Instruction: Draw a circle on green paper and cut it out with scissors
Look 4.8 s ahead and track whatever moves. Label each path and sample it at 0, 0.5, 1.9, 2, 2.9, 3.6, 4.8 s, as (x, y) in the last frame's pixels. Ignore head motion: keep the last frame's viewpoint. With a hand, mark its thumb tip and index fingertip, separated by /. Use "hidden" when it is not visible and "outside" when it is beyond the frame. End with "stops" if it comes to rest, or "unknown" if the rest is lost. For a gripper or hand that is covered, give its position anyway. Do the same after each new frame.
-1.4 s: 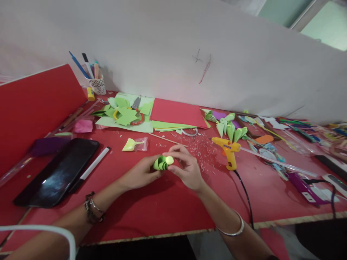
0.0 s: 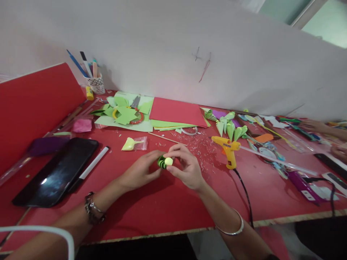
green paper cone with yellow clay ball: (163, 162) (162, 169) (163, 168) (163, 168) (164, 165) (165, 156) (155, 166)
left hand: (163, 168)/(168, 161) (166, 176)/(169, 169) (170, 177)/(162, 181) (169, 177)/(162, 179) (167, 165)/(166, 171) (163, 158)/(168, 172) (148, 148)/(159, 153)
right hand: (166, 167)/(164, 158) (165, 171)/(162, 164) (168, 164)/(164, 159) (169, 164)/(163, 158) (174, 156)/(167, 151) (163, 165)/(163, 160) (157, 167)/(156, 172)

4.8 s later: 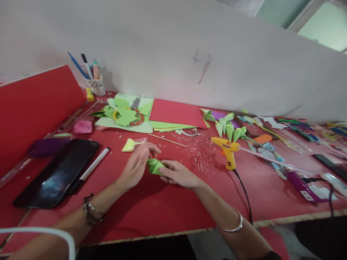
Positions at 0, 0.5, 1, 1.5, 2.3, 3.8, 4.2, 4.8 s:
green paper cone with yellow clay ball: (155, 167) (157, 163) (172, 151) stops
small plastic bag of yellow clay: (131, 145) (131, 145) (139, 150) (153, 160) (157, 168) (155, 164) (152, 163) (139, 146)
left hand: (149, 149)/(159, 154) (143, 146)/(155, 148) (140, 153)/(141, 144) (153, 163)/(153, 156) (159, 169)/(156, 162) (157, 157)/(157, 164) (158, 165)/(156, 167) (144, 145)/(140, 152)
right hand: (158, 168)/(156, 173) (160, 164)/(157, 170) (173, 153)/(175, 149) (165, 159)/(157, 157) (161, 166)/(153, 167) (155, 165)/(152, 166) (154, 165)/(153, 168) (184, 141)/(178, 140)

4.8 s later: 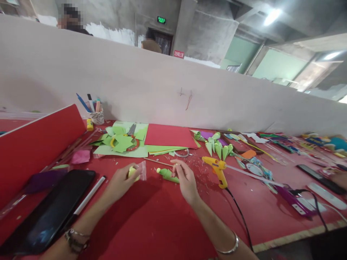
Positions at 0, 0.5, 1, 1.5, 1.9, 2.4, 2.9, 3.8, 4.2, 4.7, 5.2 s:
green paper cone with yellow clay ball: (167, 175) (167, 175) (167, 175) (167, 175) (167, 175) (167, 175) (167, 175) (165, 172) (168, 172) (153, 180) (150, 180)
small plastic bag of yellow clay: (136, 172) (126, 169) (123, 172) stops
left hand: (141, 170)/(137, 177) (127, 167)/(123, 164) (154, 183)/(157, 178) (158, 187)/(159, 190) (158, 183)/(155, 192) (155, 183)/(152, 191) (146, 173)/(142, 188) (145, 171)/(143, 178) (147, 175)/(150, 179) (156, 182)/(158, 180) (156, 185)/(157, 178)
right hand: (177, 164)/(172, 163) (175, 165)/(172, 171) (164, 175)/(159, 175) (156, 189)/(155, 187) (156, 187)/(152, 187) (158, 183)/(154, 184) (178, 163)/(177, 166) (169, 172)/(170, 161) (165, 178)/(163, 164) (154, 192)/(152, 170) (158, 183)/(153, 179)

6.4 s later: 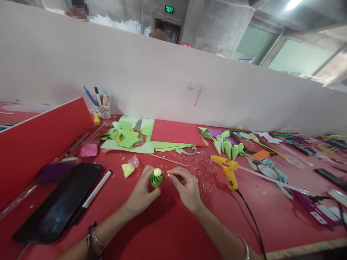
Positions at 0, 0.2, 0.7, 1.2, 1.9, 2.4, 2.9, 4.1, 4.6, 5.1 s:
left hand: (158, 186)/(162, 176) (157, 192)/(165, 180) (158, 193)/(165, 182) (157, 193)/(164, 183) (162, 194)/(164, 180) (162, 182)/(166, 169) (161, 184)/(164, 175) (167, 186)/(169, 177) (165, 189)/(167, 177) (162, 188)/(164, 175)
right hand: (170, 176)/(166, 174) (170, 177)/(166, 175) (167, 184)/(164, 181) (166, 183)/(162, 183) (164, 187)/(163, 185) (170, 177)/(167, 169) (173, 176)/(168, 176) (172, 180)/(168, 179) (168, 188)/(160, 183) (170, 187)/(159, 182)

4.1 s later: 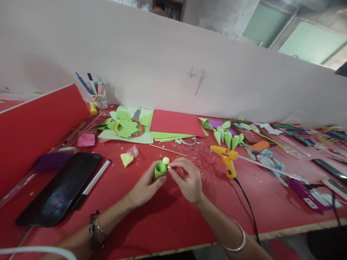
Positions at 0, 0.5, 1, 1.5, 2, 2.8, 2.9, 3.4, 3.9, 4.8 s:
small plastic bag of yellow clay: (128, 157) (128, 157) (128, 157) (128, 157) (128, 157) (128, 157) (128, 157) (128, 157) (128, 157) (153, 167)
left hand: (166, 175)/(167, 166) (164, 178)/(166, 167) (161, 176)/(163, 165) (161, 174)/(160, 163) (161, 171)/(158, 163) (161, 171)/(158, 163) (161, 171)/(158, 163) (161, 171)/(158, 164) (160, 176)/(158, 166) (154, 166)/(159, 156)
right hand: (171, 169)/(167, 168) (167, 176)/(159, 172) (169, 175)/(158, 171) (172, 173)/(160, 170) (180, 166)/(173, 167) (182, 159)/(180, 160) (182, 159)/(179, 161) (181, 164)/(181, 165) (185, 155)/(182, 162) (170, 173)/(160, 166)

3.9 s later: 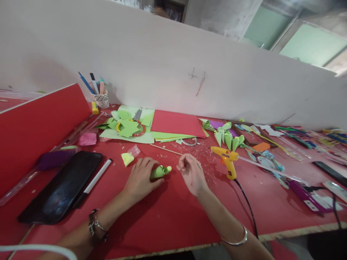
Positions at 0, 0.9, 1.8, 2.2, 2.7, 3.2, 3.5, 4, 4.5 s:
small plastic bag of yellow clay: (130, 157) (154, 167) (163, 167) (162, 168) (162, 172) (162, 177) (162, 179) (163, 172) (160, 168)
left hand: (161, 175)/(159, 166) (154, 165)/(160, 156) (159, 166)/(158, 174) (155, 161)/(155, 174) (159, 166)/(156, 185) (160, 170)/(154, 188) (162, 175)/(159, 190) (160, 168)/(154, 185) (155, 165)/(149, 178)
right hand: (185, 155)/(182, 162) (170, 173)/(161, 166) (174, 161)/(163, 161) (168, 170)/(160, 162) (163, 173)/(159, 168) (162, 179)/(157, 172) (162, 178)/(158, 178) (174, 163)/(168, 165) (175, 162)/(175, 165)

